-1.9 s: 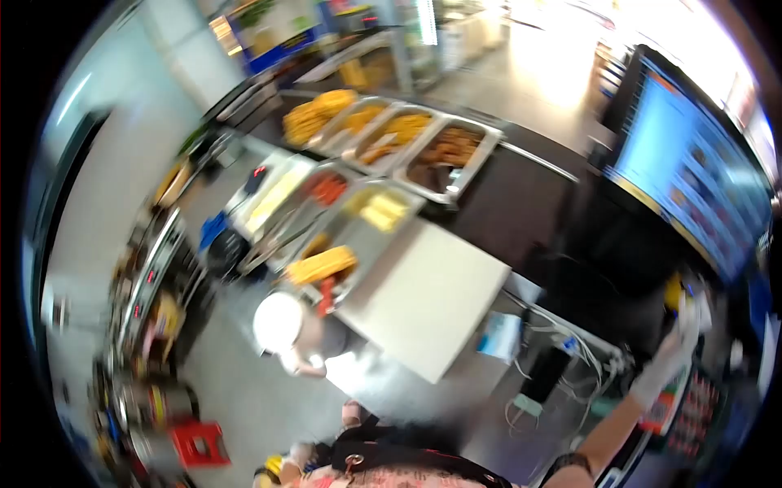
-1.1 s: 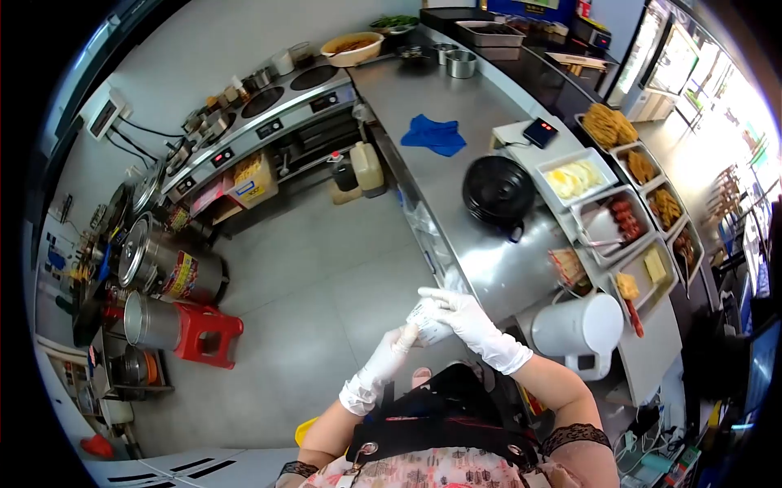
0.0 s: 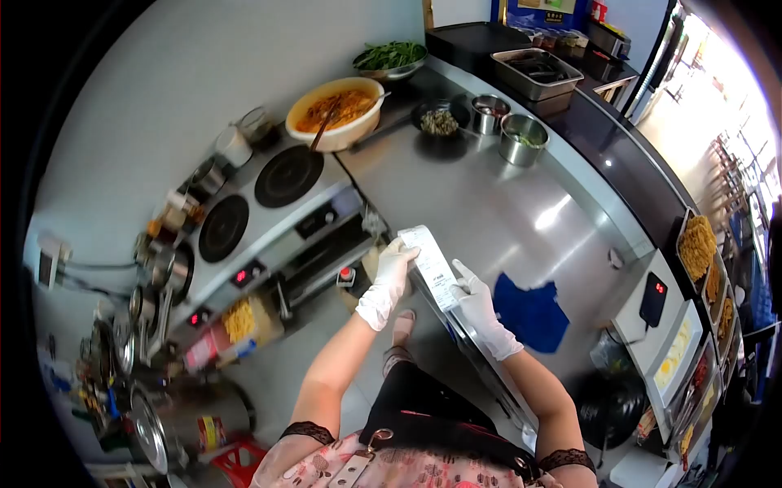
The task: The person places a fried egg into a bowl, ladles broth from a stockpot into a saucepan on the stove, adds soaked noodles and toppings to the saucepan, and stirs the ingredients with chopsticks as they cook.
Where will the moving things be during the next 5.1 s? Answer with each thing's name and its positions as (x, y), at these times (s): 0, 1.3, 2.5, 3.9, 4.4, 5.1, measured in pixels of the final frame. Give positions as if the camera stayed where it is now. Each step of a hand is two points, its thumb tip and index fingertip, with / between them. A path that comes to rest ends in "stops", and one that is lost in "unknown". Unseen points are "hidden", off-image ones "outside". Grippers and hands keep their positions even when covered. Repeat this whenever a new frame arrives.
white paper order slip: (431, 266) (380, 166) (381, 160) (388, 167) stops
blue cleaning cloth: (532, 312) (532, 312) (512, 294) (429, 192) stops
black plastic soup spoon: (605, 442) (605, 442) (605, 442) (605, 442) (605, 442) (621, 420)
left hand: (418, 249)/(416, 235) (375, 157)/(370, 150) (384, 169)/(383, 167) (400, 201)/(410, 218) (457, 267)/(456, 285) (559, 340)/(555, 353)
right hand: (452, 289)/(454, 264) (388, 130)/(390, 129) (511, 274)/(517, 263) (417, 188)/(417, 182) (629, 356)/(633, 342) (625, 441)/(632, 439)

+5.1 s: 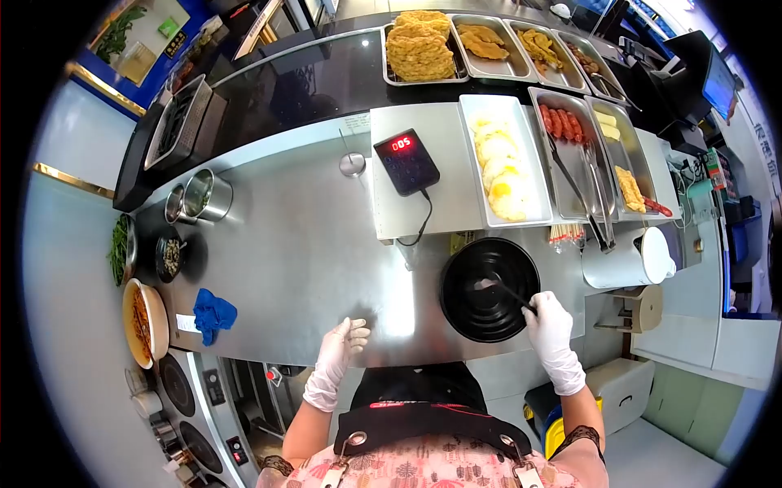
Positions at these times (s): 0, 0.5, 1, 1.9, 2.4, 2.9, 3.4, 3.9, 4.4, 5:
black plastic soup spoon: (505, 292) (519, 286) (541, 198) (541, 196) (526, 279) (514, 302) stops
left hand: (346, 319)/(363, 324) (352, 285)/(366, 293) (366, 288)/(382, 296) (357, 287)/(372, 296) (398, 279)/(397, 275) (390, 296)/(390, 291) (377, 299)/(376, 294) (370, 301)/(371, 297) (381, 318)/(383, 315) (395, 343)/(394, 336)
right hand: (526, 311)/(532, 304) (542, 312)/(545, 301) (568, 228)/(568, 212) (568, 226)/(568, 210) (545, 295)/(545, 282) (534, 204)/(536, 202) (526, 202)/(525, 202) (548, 225)/(550, 222) (517, 327)/(515, 324) (539, 486)/(539, 487)

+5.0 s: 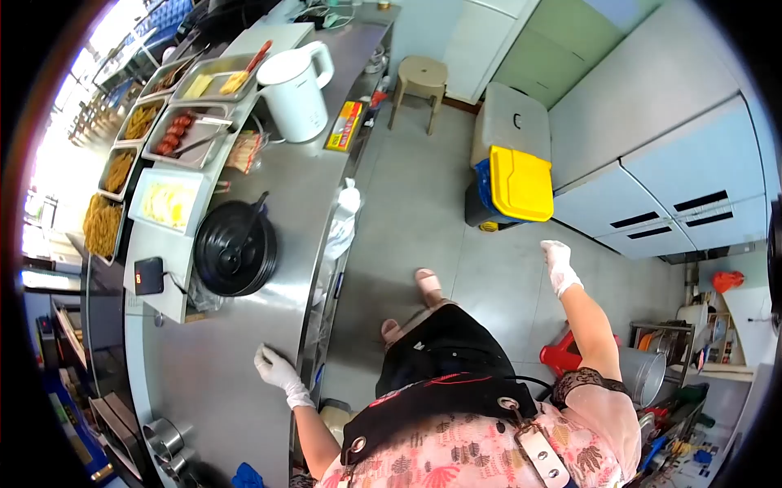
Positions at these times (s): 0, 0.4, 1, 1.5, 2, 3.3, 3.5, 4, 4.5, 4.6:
left hand: (263, 349)/(261, 347) (277, 348)/(272, 349) (471, 262)/(470, 266) (460, 299)/(460, 302) (459, 302)/(459, 303) (465, 294)/(468, 298) (467, 294)/(468, 298) (460, 313)/(462, 316) (450, 347)/(450, 350) (450, 357)/(446, 361)
right hand: (538, 242)/(540, 243) (565, 212)/(565, 211) (551, 200)/(551, 203) (549, 191)/(548, 194) (554, 188)/(555, 190) (545, 182)/(540, 185) (546, 180)/(540, 184) (546, 188)/(548, 190) (509, 200)/(513, 199) (494, 204)/(497, 203)

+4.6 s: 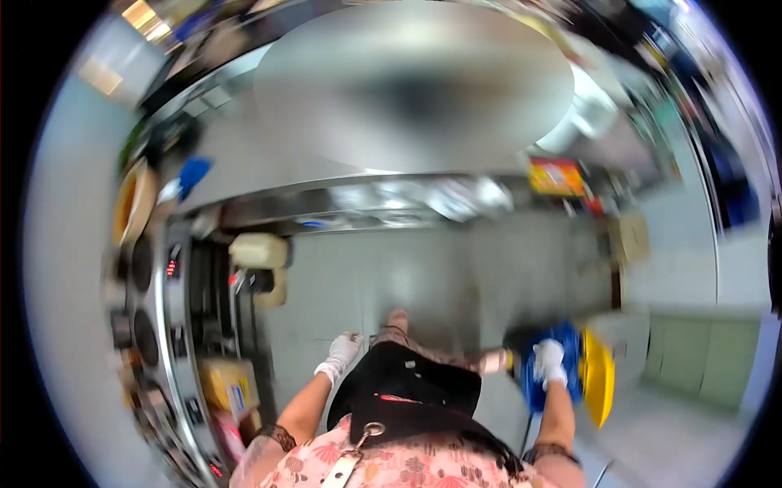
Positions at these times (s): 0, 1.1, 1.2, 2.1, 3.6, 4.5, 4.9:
long brown chopsticks: hidden hidden hidden (114, 212) (505, 27) stops
left hand: (360, 336)/(355, 334) (237, 444)/(239, 442) (236, 424)/(242, 424) (187, 334)/(194, 335) (371, 86)/(358, 92) stops
right hand: (533, 343)/(535, 348) (279, 304)/(286, 293) (250, 303)/(255, 293) (122, 219)/(116, 218) (507, 21)/(504, 22) (521, 10)/(518, 15) (508, 17)/(506, 21)

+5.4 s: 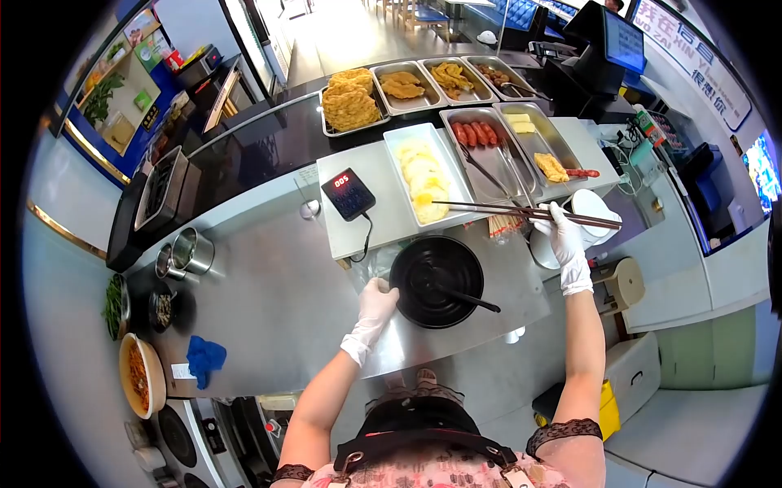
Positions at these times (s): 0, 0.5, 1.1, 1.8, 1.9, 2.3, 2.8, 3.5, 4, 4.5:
black plastic soup spoon: (463, 296) (463, 296) (349, 322) (284, 311) (282, 308) (282, 304) (282, 304) (262, 320) (303, 306) hidden
black ribbed bowl: (436, 282) (434, 282) (323, 307) (264, 311) stops
long brown chopsticks: (528, 212) (533, 217) (542, 293) (427, 228) (415, 223) (418, 209) (419, 230) (419, 230) (419, 230) hidden
fried egg: (430, 204) (440, 197) (450, 268) (436, 288) (436, 288) (436, 288) (436, 288) (436, 288) (436, 288) hidden
left hand: (395, 290)/(388, 289) (393, 290)/(386, 291) (288, 330)/(288, 330) (257, 342)/(256, 344) (255, 339)/(255, 342) (258, 389)/(260, 388) (285, 476)/(289, 474) (270, 469)/(272, 466) (220, 380)/(210, 371) (223, 391)/(218, 385)
right hand: (556, 204)/(545, 206) (565, 215)/(557, 212) (584, 294)/(574, 292) (460, 252)/(461, 227) (429, 245)/(415, 230) (426, 225)/(409, 208) (474, 207)/(452, 174) (273, 314)/(273, 314) (317, 317)/(317, 310) (210, 376)/(204, 376)

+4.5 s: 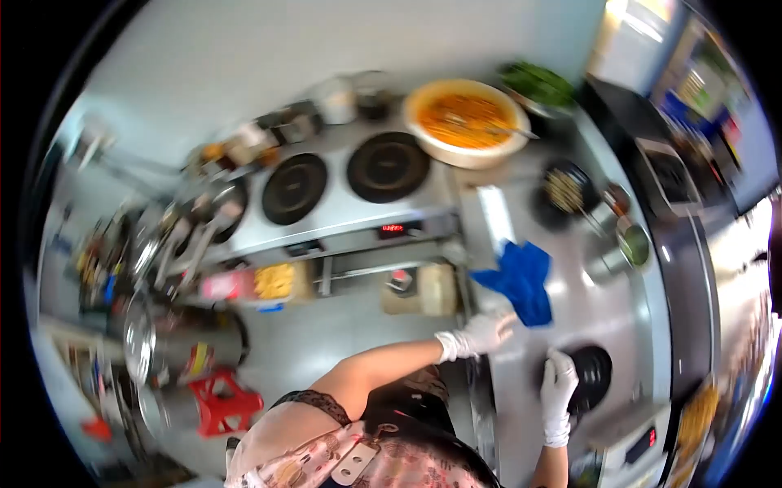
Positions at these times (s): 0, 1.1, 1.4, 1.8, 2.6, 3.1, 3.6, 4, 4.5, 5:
long-handled steel ladle: hidden (123, 245) (119, 236) (123, 226) (153, 220) (154, 217) (131, 201) (115, 182) (100, 216) (121, 252)
round steel stockpot lid: hidden (137, 242) (137, 242) (138, 240) (135, 256) stops
steel saucepan: (224, 210) (224, 210) (224, 210) (224, 210) (224, 210) (224, 210) (224, 210) (216, 203) (132, 256) (102, 303)
left hand: (508, 334)/(511, 317) (157, 325)/(160, 323) (133, 282)/(134, 284) (136, 243)/(136, 246) (127, 254)/(129, 256) (121, 250)/(119, 250) (148, 254)/(159, 258) (186, 247)/(188, 250) (116, 300)/(122, 297) (105, 316)/(110, 318)
right hand: (551, 363)/(552, 353) (141, 254)/(143, 272) (143, 249)/(146, 254) (137, 246)/(138, 250) (153, 237)/(154, 240) (148, 243)/(158, 245) (149, 252)/(156, 254) (130, 241)/(144, 244) (123, 220)/(129, 219) (137, 237)/(140, 236)

